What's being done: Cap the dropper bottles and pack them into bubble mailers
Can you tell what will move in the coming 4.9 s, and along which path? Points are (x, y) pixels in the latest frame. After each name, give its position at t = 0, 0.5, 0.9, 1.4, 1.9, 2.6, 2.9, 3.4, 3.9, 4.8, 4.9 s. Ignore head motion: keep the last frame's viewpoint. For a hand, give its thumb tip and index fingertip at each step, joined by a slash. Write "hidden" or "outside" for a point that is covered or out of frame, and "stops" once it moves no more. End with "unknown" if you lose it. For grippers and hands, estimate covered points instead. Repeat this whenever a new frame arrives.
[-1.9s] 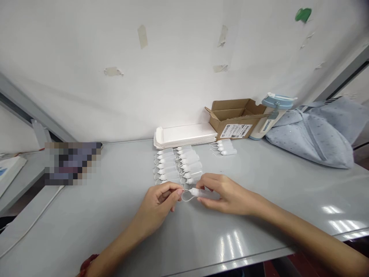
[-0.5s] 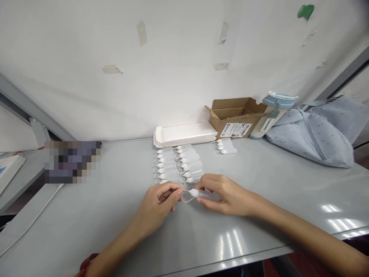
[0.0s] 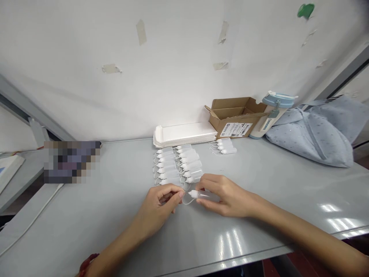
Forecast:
small translucent dropper bottle: (202, 195) (201, 201) (200, 201) (197, 174) stops
small translucent dropper bottle: (229, 151) (229, 151) (229, 151) (229, 151) (229, 151) (229, 151) (231, 153) (219, 160) (204, 192) stops
left hand: (183, 193)/(186, 202) (185, 201)/(186, 210) (185, 203)/(187, 210) (173, 180)/(176, 175) (171, 179)/(175, 178) (170, 178)/(174, 180) (170, 179)/(174, 181) (171, 180)/(176, 181) (178, 185)/(182, 187) (182, 191)/(185, 197) (183, 191)/(186, 198)
right hand: (200, 201)/(197, 197) (198, 206)/(193, 202) (196, 206)/(194, 202) (204, 177)/(201, 172) (202, 176)/(202, 166) (232, 152)/(228, 151) (229, 155)/(227, 153) (214, 162)/(217, 162) (200, 200)/(201, 194) (198, 202)/(199, 197) (198, 203)/(199, 197)

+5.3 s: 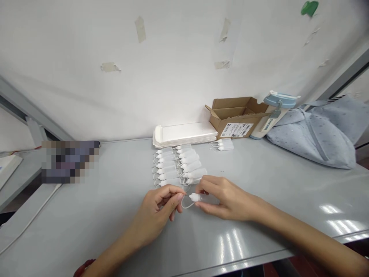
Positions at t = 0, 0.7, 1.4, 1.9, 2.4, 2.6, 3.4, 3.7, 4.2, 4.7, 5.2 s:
small translucent dropper bottle: (203, 199) (202, 201) (201, 197) (198, 193) (187, 146) (185, 148) stops
small translucent dropper bottle: (227, 148) (227, 148) (227, 148) (227, 148) (227, 148) (227, 148) (227, 148) (226, 149) (221, 149) (195, 183) (197, 185)
left hand: (182, 194)/(186, 201) (185, 200)/(187, 210) (182, 192)/(183, 202) (182, 191)/(183, 201) (169, 179)/(174, 184) (168, 179)/(173, 185) (167, 178)/(171, 184) (166, 178)/(170, 183) (168, 178)/(172, 183) (173, 180)/(177, 189) (171, 179)/(174, 190)
right hand: (198, 206)/(198, 199) (197, 207)/(197, 204) (197, 202)/(195, 196) (196, 196)/(194, 190) (183, 148)/(183, 146) (179, 150)/(180, 149) (231, 145)/(226, 145) (228, 152)/(223, 148) (218, 154)/(216, 151) (198, 189)/(193, 183) (199, 191)/(195, 186)

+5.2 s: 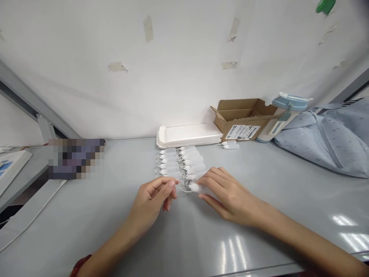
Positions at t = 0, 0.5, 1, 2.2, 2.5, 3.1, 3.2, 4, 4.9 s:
small translucent dropper bottle: (202, 189) (200, 193) (201, 193) (202, 184) (197, 139) (187, 146) (187, 146) (187, 146) hidden
small translucent dropper bottle: (232, 146) (232, 146) (232, 146) (232, 146) (232, 146) (232, 146) (232, 146) (232, 152) (175, 143)
left hand: (174, 181)/(177, 192) (178, 187)/(179, 198) (180, 188)/(181, 199) (178, 188)/(181, 187) (155, 168)/(154, 162) (153, 172)/(156, 168) (154, 173)/(157, 168) (160, 175)/(162, 172) (176, 138)/(174, 149)
right hand: (203, 194)/(198, 189) (201, 198)/(196, 192) (200, 198)/(196, 194) (207, 184)/(197, 180) (192, 138)/(191, 136) (212, 122)/(209, 119) (217, 131)/(214, 129) (230, 153)/(227, 152) unknown

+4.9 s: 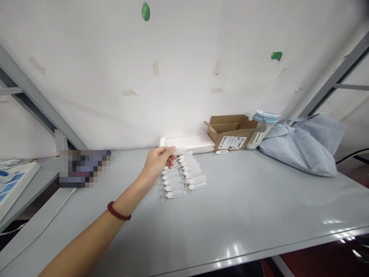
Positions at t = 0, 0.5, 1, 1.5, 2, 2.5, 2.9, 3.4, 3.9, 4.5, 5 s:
small translucent dropper bottle: (178, 151) (171, 144) (176, 168) (195, 180) (200, 176) (199, 179) (196, 182) (196, 182) (198, 185) stops
left hand: (178, 147)/(176, 156) (170, 142)/(168, 148) (175, 162)/(174, 171) (180, 178)/(183, 182) (181, 181)/(179, 180) (180, 183)/(182, 182) (180, 181)/(180, 183) (181, 181)/(181, 184) (182, 184)/(182, 186) (185, 189)/(185, 192) (187, 192)/(187, 189)

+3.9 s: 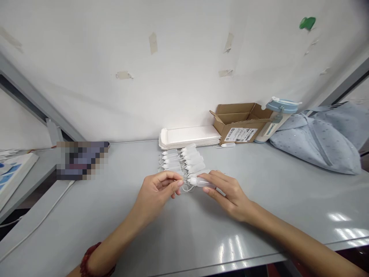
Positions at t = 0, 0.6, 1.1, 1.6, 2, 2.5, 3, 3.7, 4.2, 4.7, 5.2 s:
small translucent dropper bottle: (201, 182) (201, 186) (200, 185) (199, 168) (199, 170) (199, 170) (199, 170) hidden hidden hidden hidden
small translucent dropper bottle: (229, 145) (229, 145) (229, 145) (229, 145) (229, 145) (229, 146) (228, 148) (204, 175) (204, 173) (203, 177) (203, 178)
left hand: (184, 180)/(183, 183) (187, 187)/(187, 190) (189, 190)/(189, 186) (180, 180)/(180, 176) (181, 179)/(181, 176) (184, 183)/(185, 183) (183, 185)/(188, 187) (182, 175)/(181, 172) (181, 177)/(183, 186) (183, 178)/(186, 186) (182, 177)/(186, 188)
right hand: (206, 189)/(197, 180) (206, 192)/(197, 185) (205, 191)/(196, 181) (203, 173)/(198, 165) (216, 156)/(211, 151) (232, 150)/(226, 143) (230, 150)/(227, 148) (208, 177)/(200, 170) (209, 177)/(201, 170) (207, 179)/(199, 173) (207, 179)/(199, 174)

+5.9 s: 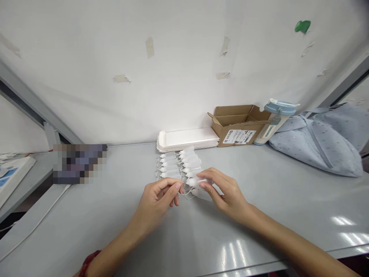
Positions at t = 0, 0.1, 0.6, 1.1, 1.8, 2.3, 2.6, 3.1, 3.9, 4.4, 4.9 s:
small translucent dropper bottle: (200, 182) (200, 183) (198, 187) (197, 189) (201, 171) (197, 175) (197, 175) (197, 175) (197, 175) hidden hidden
white bubble mailer: (188, 137) (188, 137) (188, 137) (188, 137) (188, 137) (188, 137) (188, 137) (186, 137) (177, 153) (211, 181) (226, 183)
left hand: (180, 183)/(184, 193) (182, 184)/(184, 195) (183, 188)/(184, 201) (183, 188)/(184, 199) (176, 179)/(180, 187) (176, 179)/(179, 188) (175, 178)/(180, 187) (173, 176)/(178, 185) (155, 161)/(162, 168) (177, 175)/(180, 175) (189, 186)/(188, 191)
right hand: (204, 183)/(197, 178) (204, 184)/(196, 179) (202, 188)/(194, 183) (201, 192)/(192, 184) (202, 175)/(199, 170) (207, 168)/(205, 168) (204, 172)/(202, 173) (203, 144)/(199, 145) (202, 154)/(196, 160) (195, 200)/(190, 170) (203, 199)/(191, 174)

